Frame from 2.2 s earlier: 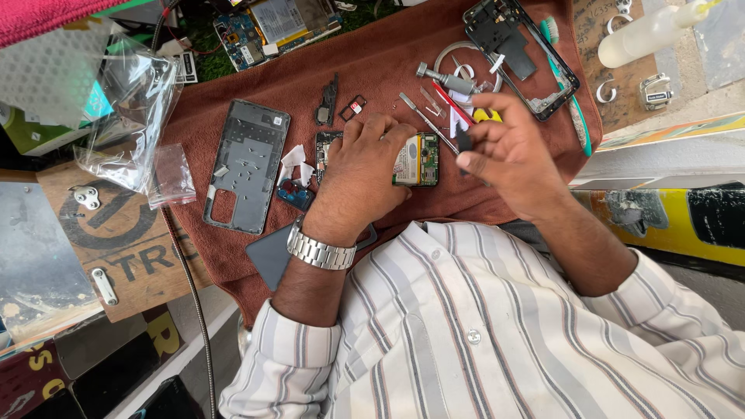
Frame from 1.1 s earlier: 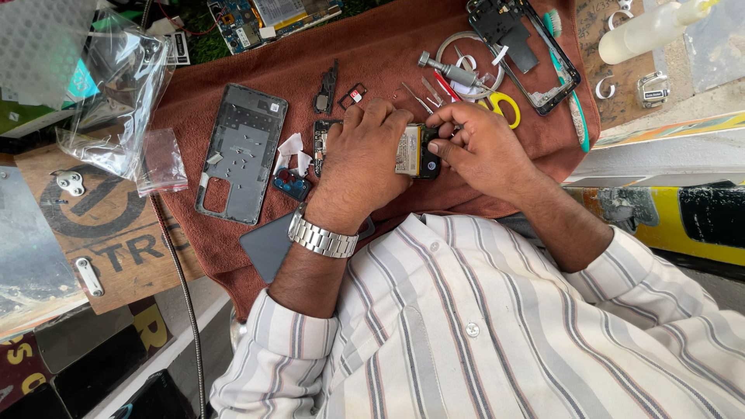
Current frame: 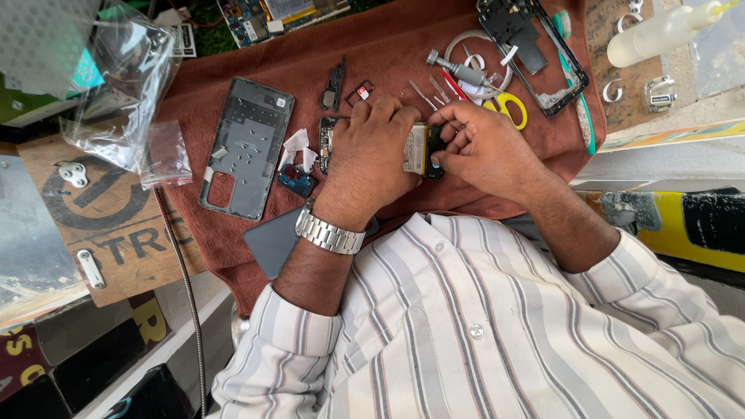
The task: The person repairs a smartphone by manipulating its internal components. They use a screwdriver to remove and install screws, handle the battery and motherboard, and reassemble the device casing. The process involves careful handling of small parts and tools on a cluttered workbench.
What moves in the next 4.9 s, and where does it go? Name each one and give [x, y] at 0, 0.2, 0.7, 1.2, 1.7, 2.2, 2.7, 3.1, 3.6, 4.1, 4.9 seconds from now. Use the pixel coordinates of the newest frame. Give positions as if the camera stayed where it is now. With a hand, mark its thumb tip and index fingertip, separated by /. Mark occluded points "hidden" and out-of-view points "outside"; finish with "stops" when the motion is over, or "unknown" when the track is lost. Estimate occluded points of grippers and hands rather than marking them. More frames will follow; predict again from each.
opened smartphone with exposed battery: [382, 148] [389, 147] [392, 147] [400, 117] [399, 119] [398, 122] [378, 146] stops
small black speaker cover: [435, 151] [439, 152] [441, 138] [446, 106] [449, 109] [449, 112] [428, 130] stops
silver precision screwdriver: [466, 73] [466, 73] [466, 73] [466, 73] [466, 73] [466, 73] [466, 73] [466, 73] [457, 69] [538, 66] [509, 86]
left hand: [411, 181]/[414, 114] [430, 184]/[419, 115] [434, 167]/[418, 120] [434, 81]/[437, 70] [432, 91]/[442, 72] [433, 91]/[440, 80] [330, 88]/[321, 79] [220, 143]/[210, 140] [248, 118]/[235, 119] [384, 78]/[379, 82] [383, 81]/[381, 85]
right hand: [436, 162]/[429, 130] [444, 162]/[439, 131] [439, 157]/[439, 127] [455, 121]/[449, 119] [455, 126]/[452, 123] [456, 129]/[452, 118] [435, 140]/[428, 137] [460, 98]/[465, 96] [462, 80]/[470, 68] [523, 80]/[549, 42] [503, 93]/[515, 66]

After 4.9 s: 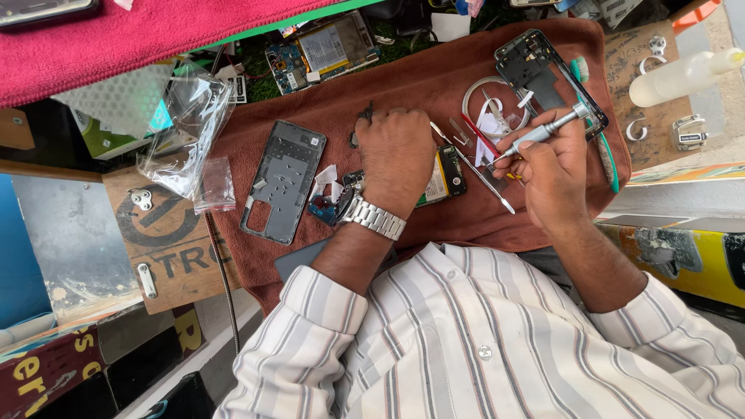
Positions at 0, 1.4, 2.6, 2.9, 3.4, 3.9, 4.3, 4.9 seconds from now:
silver precision screwdriver: [537, 136] [516, 149] [522, 152] [506, 154] [484, 160] [474, 162] stops
left hand: [415, 131]/[413, 134] [409, 124]/[398, 123] [466, 170]/[461, 168] [459, 169]/[458, 162] [443, 194]/[452, 168] stops
right hand: [529, 144]/[541, 120] [505, 158]/[518, 133] [509, 156]/[549, 130] [507, 153]/[528, 140] [477, 164]/[499, 156] [475, 169]/[485, 166] [482, 171]/[487, 164] [482, 169]/[482, 161]

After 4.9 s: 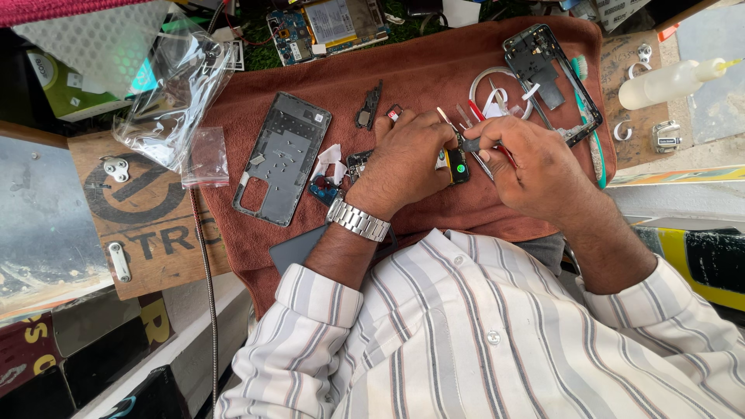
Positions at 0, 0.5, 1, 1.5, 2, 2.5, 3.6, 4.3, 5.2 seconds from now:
silver precision screwdriver: [474, 144] [469, 146] [470, 145] [467, 142] [468, 141] [466, 140] [492, 136] [489, 140] [505, 149]
left hand: [444, 178]/[448, 152] [444, 178]/[449, 149] [395, 117]/[398, 110] [404, 124]/[405, 121] [402, 124]/[406, 125] [407, 113]/[406, 101] [450, 153]/[446, 147] [453, 161]/[450, 152] [458, 181]/[454, 119]
right hand: [486, 153]/[488, 144] [482, 155]/[476, 147] [479, 144]/[466, 114] [467, 132]/[463, 115] [477, 137]/[462, 109] [471, 132]/[464, 111] [496, 136]/[505, 118] [491, 139]/[497, 124] [504, 148]/[512, 136]

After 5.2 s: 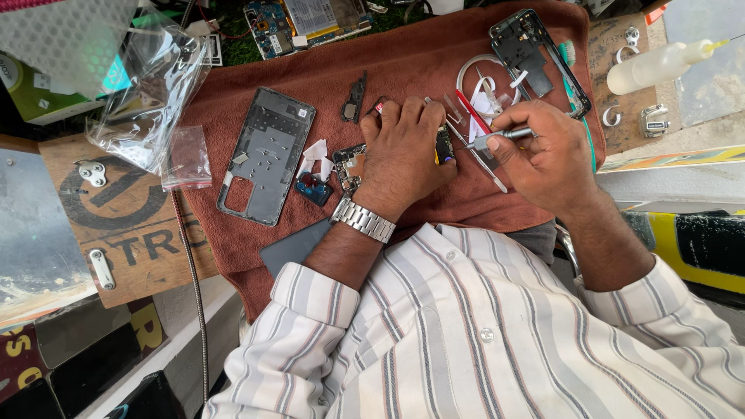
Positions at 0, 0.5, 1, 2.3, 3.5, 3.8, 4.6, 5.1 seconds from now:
opened smartphone with exposed battery: [395, 159] [395, 159] [395, 158] [392, 154] [396, 159] [403, 176] [471, 113] [479, 114]
small black speaker cover: [445, 145] [445, 145] [445, 145] [445, 145] [445, 145] [465, 156] [525, 77] [537, 80]
silver precision screwdriver: [492, 140] [470, 148] [459, 147] [453, 146] [488, 124] [501, 110] [497, 99] [497, 99]
left hand: [447, 174]/[440, 111] [446, 175]/[440, 111] [444, 173]/[441, 113] [443, 171]/[443, 114] [442, 186]/[444, 114] [446, 199]/[450, 127] [500, 128]/[475, 80] [500, 113]/[495, 94]
right hand: [492, 139]/[499, 126] [472, 156]/[469, 139] [460, 146]/[451, 125] [458, 145]/[442, 112] [497, 121]/[507, 105] [510, 122]/[530, 128] [505, 123]/[490, 105] [511, 126]/[499, 105]

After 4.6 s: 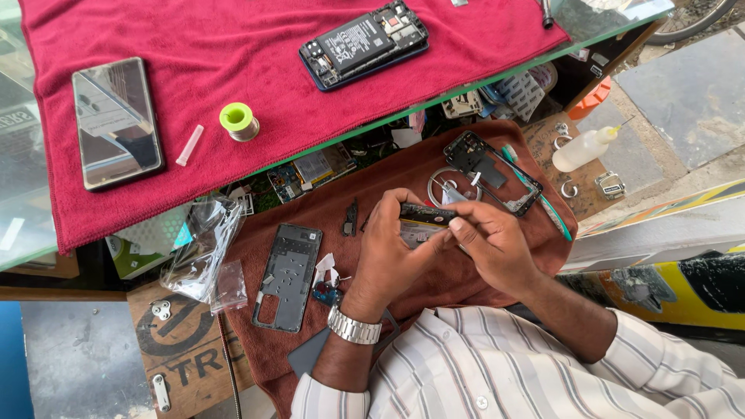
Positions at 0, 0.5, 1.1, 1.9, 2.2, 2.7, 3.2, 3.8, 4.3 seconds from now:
opened smartphone with exposed battery: [421, 226] [426, 227] [419, 225] [375, 236] [386, 237] [390, 232] [399, 220] [414, 214] [413, 218]
small black speaker cover: [428, 215] [433, 219] [427, 209] [379, 280] [383, 274] [395, 273] [423, 268] [461, 250] hidden
black phone midframe: [492, 173] [492, 173] [485, 172] [510, 163] [487, 174] [482, 172] [503, 154] [409, 213] [409, 217]
left hand: [446, 233]/[417, 203] [441, 223]/[435, 210] [438, 226]/[416, 208] [390, 206]/[375, 196] [401, 224]/[391, 211] [398, 228]/[407, 205] [347, 199]/[409, 180] [337, 195]/[388, 159] [352, 194]/[389, 163]
right hand: [455, 224]/[442, 211] [458, 227]/[446, 212] [470, 206]/[475, 177] [549, 168]/[547, 167] [529, 174]/[517, 179] [526, 177]/[517, 183] [541, 185]/[528, 190] [434, 273]/[449, 220] [431, 276]/[441, 222]

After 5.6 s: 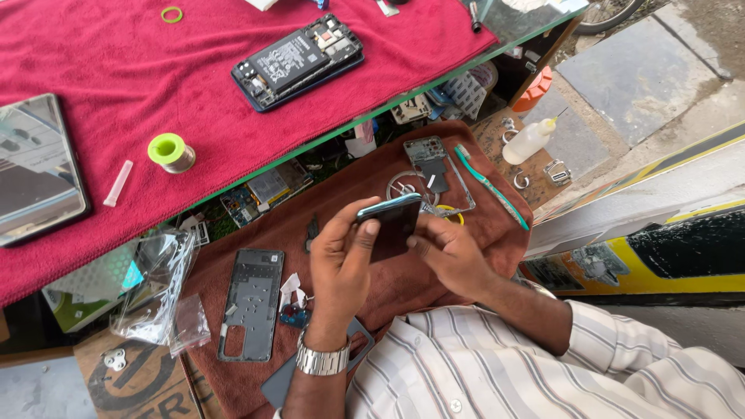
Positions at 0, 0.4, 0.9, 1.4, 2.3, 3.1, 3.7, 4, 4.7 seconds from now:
opened smartphone with exposed battery: [388, 228] [394, 234] [398, 234] [390, 234] [327, 244] [369, 252] [402, 252] [403, 255] [395, 254]
black phone midframe: [388, 226] [394, 232] [398, 231] [390, 232] [327, 244] [369, 250] [402, 250] [403, 253] [396, 249]
left hand: [375, 224]/[376, 200] [389, 232]/[392, 213] [398, 231]/[403, 217] [371, 235]/[371, 218] [317, 266]/[307, 244] [392, 247]/[387, 228] [416, 257]/[406, 233] [417, 262]/[407, 238] [332, 257]/[348, 231]
right hand: [411, 243]/[399, 226] [416, 231]/[415, 211] [423, 231]/[425, 217] [425, 224]/[425, 207] outside [596, 150]/[598, 134] [424, 247]/[427, 230] [422, 249]/[429, 240] [438, 267]/[454, 228]

